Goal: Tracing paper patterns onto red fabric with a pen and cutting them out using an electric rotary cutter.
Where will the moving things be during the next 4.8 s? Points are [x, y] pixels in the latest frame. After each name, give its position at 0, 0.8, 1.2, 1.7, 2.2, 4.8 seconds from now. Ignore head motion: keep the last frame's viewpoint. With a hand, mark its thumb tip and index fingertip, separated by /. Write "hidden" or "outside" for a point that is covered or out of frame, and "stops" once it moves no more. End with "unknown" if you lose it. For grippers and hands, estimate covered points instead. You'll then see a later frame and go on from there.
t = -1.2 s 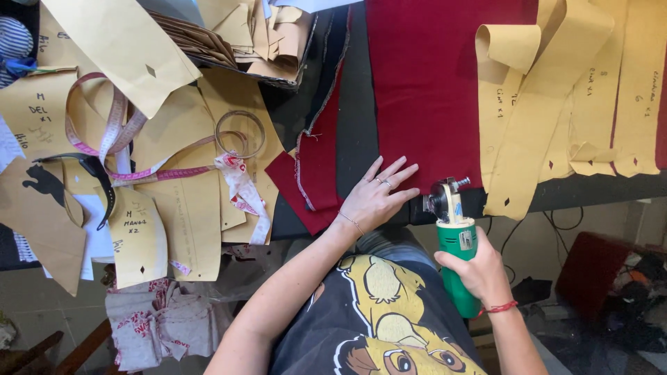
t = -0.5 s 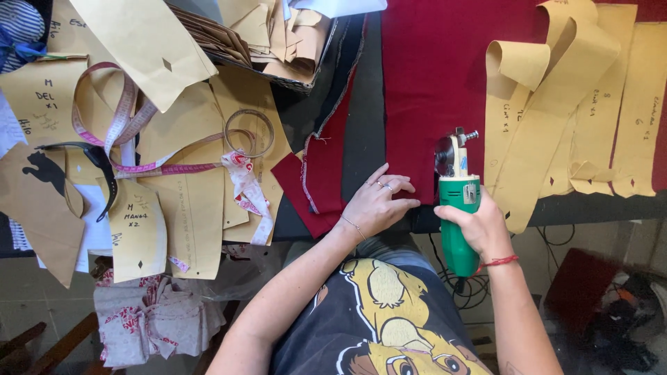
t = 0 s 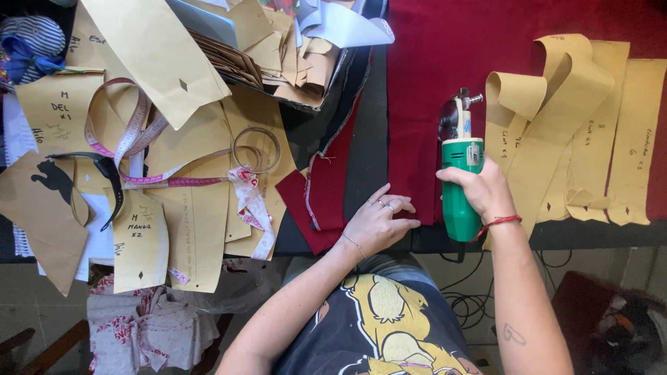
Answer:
green electric rotary cutter: [461, 172] [471, 64] [482, 16] outside outside hidden
left hand: [412, 222]/[416, 225] [421, 217]/[422, 211] [420, 215]/[417, 215] [416, 206]/[417, 205] [419, 205]/[418, 202] outside
right hand: [436, 174]/[454, 163] [439, 73]/[460, 65] [463, 28]/[473, 23] [539, 15]/outside outside unknown

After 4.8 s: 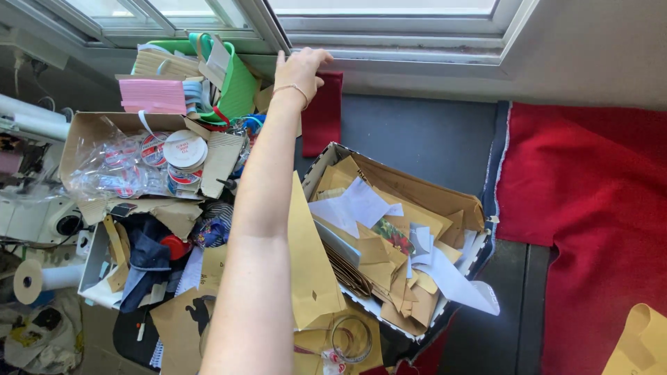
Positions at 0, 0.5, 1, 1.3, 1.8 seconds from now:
left hand: [320, 80]/[330, 61] [443, 249]/[461, 255] outside outside outside

